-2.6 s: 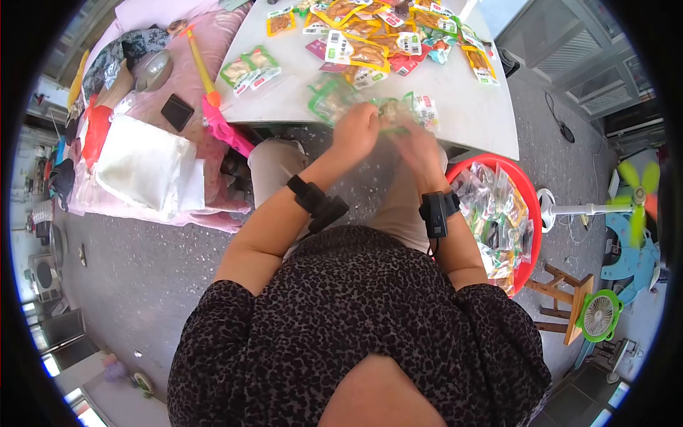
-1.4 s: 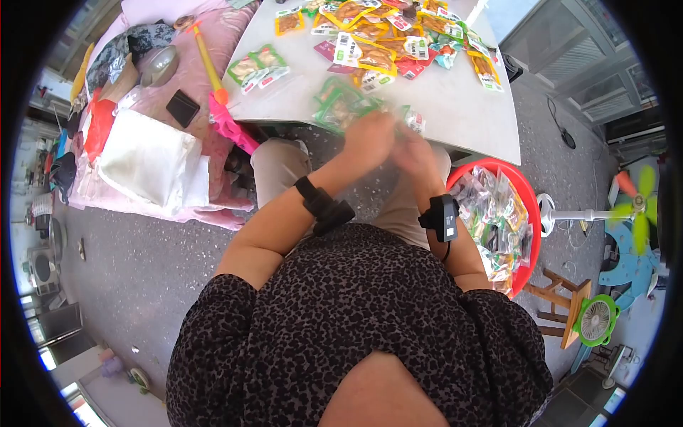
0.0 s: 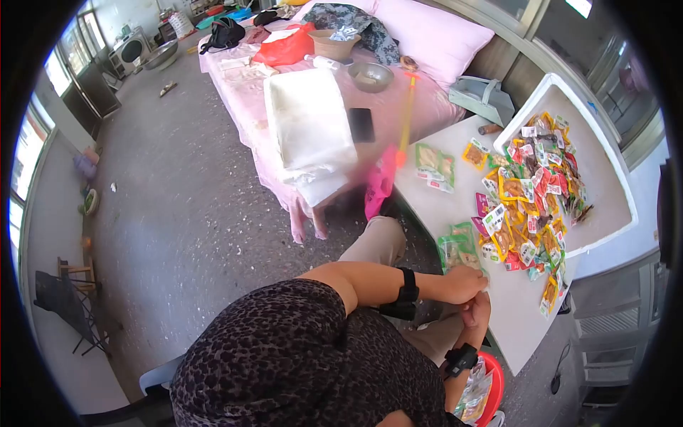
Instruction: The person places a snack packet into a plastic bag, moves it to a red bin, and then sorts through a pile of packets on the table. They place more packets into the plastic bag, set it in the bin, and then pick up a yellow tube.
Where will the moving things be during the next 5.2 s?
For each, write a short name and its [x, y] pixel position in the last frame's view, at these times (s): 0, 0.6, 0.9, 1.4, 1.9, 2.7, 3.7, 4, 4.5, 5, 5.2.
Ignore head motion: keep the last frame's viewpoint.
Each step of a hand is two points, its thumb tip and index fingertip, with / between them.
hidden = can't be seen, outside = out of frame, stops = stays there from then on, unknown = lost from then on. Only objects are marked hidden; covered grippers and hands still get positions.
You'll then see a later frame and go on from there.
clear plastic bag of green packets: [460, 254] [466, 256] [473, 257] [492, 276] [493, 288] [462, 336] [484, 415] outside outside hidden hidden
left hand: [479, 289]/[478, 285] [475, 290]/[481, 282] [473, 291]/[475, 289] [497, 264]/[496, 263] [506, 277]/[505, 276] [482, 323]/[486, 324] [448, 330]/[451, 328] [422, 300]/[421, 299] [410, 291]/[409, 291] [409, 249]/[409, 248] [388, 195]/[387, 192]
right hand: [478, 286]/[472, 284] [478, 282]/[475, 277] [480, 303]/[489, 303] [503, 282]/[502, 278] [519, 279]/[523, 266] [498, 307]/[489, 302] outside/[493, 423] outside [426, 413]/[426, 413] [465, 326]/[472, 322] [458, 320]/[463, 315]

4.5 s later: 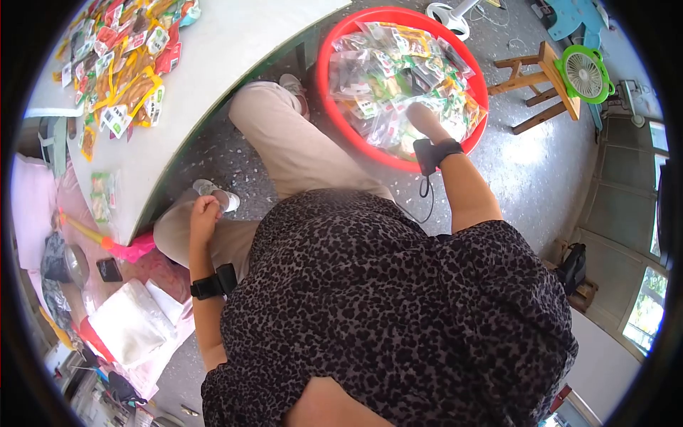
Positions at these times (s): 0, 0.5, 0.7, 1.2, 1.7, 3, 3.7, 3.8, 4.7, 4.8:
clear plastic zip bag: hidden hidden hidden [132, 316] [111, 310] [98, 263] [101, 421] outside hidden hidden
left hand: [215, 201]/[217, 200] [165, 231]/[164, 230] [129, 274]/[129, 272] [144, 320]/[145, 321] [117, 313]/[120, 309] [100, 295]/[91, 287] unknown
right hand: [408, 113]/[408, 112] [242, 117]/[235, 108] [237, 128]/[229, 123] [237, 126]/[229, 120] [234, 125]/[228, 120] [75, 105]/[66, 109] unknown

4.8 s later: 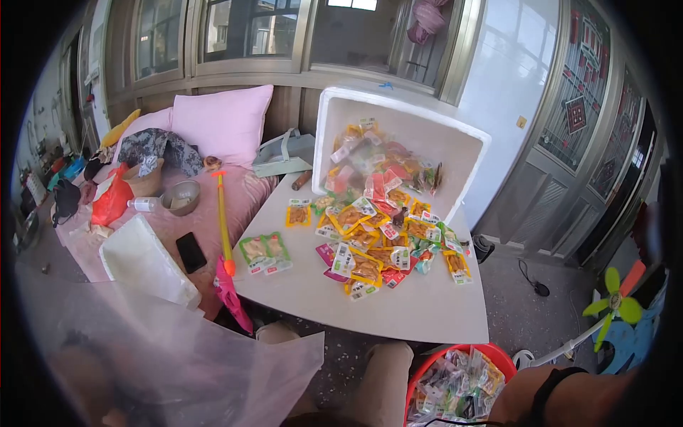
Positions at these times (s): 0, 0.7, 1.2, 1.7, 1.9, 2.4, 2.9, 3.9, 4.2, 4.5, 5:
clear plastic zip bag: [187, 358] [185, 303] [279, 424] [262, 396] [258, 401] [235, 391] [237, 227] [320, 295] [319, 296] [305, 282] [293, 284]
left hand: [186, 380]/[216, 325] [110, 358]/[92, 287] unknown

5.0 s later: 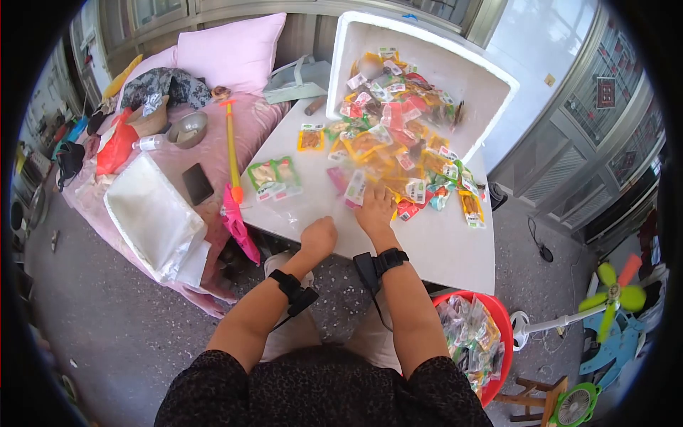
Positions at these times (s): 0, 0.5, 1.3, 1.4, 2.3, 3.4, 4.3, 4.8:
clear plastic zip bag: [303, 210] [309, 207] [327, 219] [328, 221] [333, 225] [341, 225] [327, 220] [327, 219]
yellow snack packet: [370, 191] [373, 195] [396, 225] [394, 226] [387, 232] [353, 229] [328, 220] [328, 219]
left hand: [332, 226]/[328, 227] [333, 228]/[330, 229] [351, 235]/[346, 235] [352, 236]/[348, 235] [356, 242]/[353, 241] [352, 244]/[350, 243] [345, 246]/[343, 245] [345, 246]/[343, 245]
right hand: [360, 205]/[370, 184] [361, 208]/[369, 193] [400, 234]/[401, 229] [395, 237]/[397, 234] [385, 241]/[388, 241] [371, 240]/[370, 242] [429, 186]/[438, 185] [418, 183]/[420, 184]

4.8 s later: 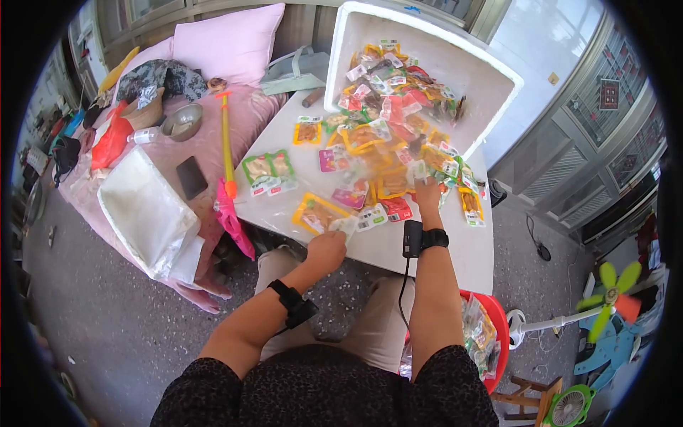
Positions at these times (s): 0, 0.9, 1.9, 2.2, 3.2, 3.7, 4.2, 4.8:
yellow snack packet: [401, 179] [395, 250] [394, 245] [373, 244] [314, 230] [316, 230] [320, 234] [321, 235]
yellow snack packet: [370, 207] [370, 207] [370, 207] [370, 207] [370, 207] [384, 211] [385, 246] [388, 285]
left hand: [342, 244]/[339, 242] [366, 263]/[375, 247] [341, 244]/[335, 241] [340, 238]/[337, 236] [341, 246]/[338, 244] [348, 241]/[345, 239] [354, 248]/[358, 229] [372, 275]/[377, 267]
right hand: [417, 180]/[420, 181] [423, 248]/[412, 240] [412, 250]/[411, 241] [389, 245]/[387, 236] [381, 224]/[385, 225] [404, 207]/[403, 205] [416, 242]/[410, 237] [412, 281]/[405, 274]

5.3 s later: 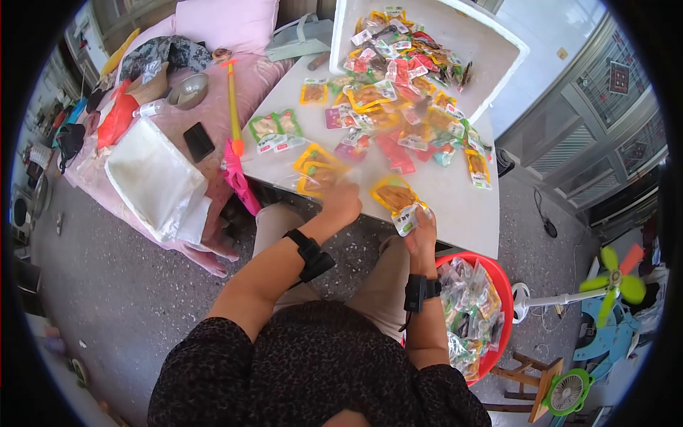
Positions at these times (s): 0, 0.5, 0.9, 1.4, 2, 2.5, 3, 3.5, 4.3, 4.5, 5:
clear plastic zip bag: [323, 174] [321, 173] [326, 176] [328, 178] [331, 180] [348, 172] [373, 199] [382, 230] [483, 278] [490, 290] [465, 288]
yellow snack packet: [400, 203] [384, 198] [351, 192] [332, 182] [331, 181] [343, 179] [374, 205] [379, 236] [479, 279] [489, 294] hidden
left hand: [359, 199]/[353, 194] [344, 187]/[342, 186] [361, 207]/[358, 204] [358, 214]/[356, 210] [345, 223]/[349, 215] [329, 157]/[329, 157] [339, 175]/[342, 172] [355, 212]/[358, 209] [344, 229]/[345, 227] [327, 230]/[328, 228] [311, 228]/[311, 227]
right hand: [419, 208]/[417, 201] [405, 201]/[401, 195] [373, 193]/[367, 184] [359, 195]/[356, 194] [375, 189]/[378, 176] [381, 168]/[379, 159] [407, 186]/[408, 186] [410, 240]/[412, 226] [488, 284]/[487, 282] [500, 305]/[499, 307] [456, 309]/[457, 309]

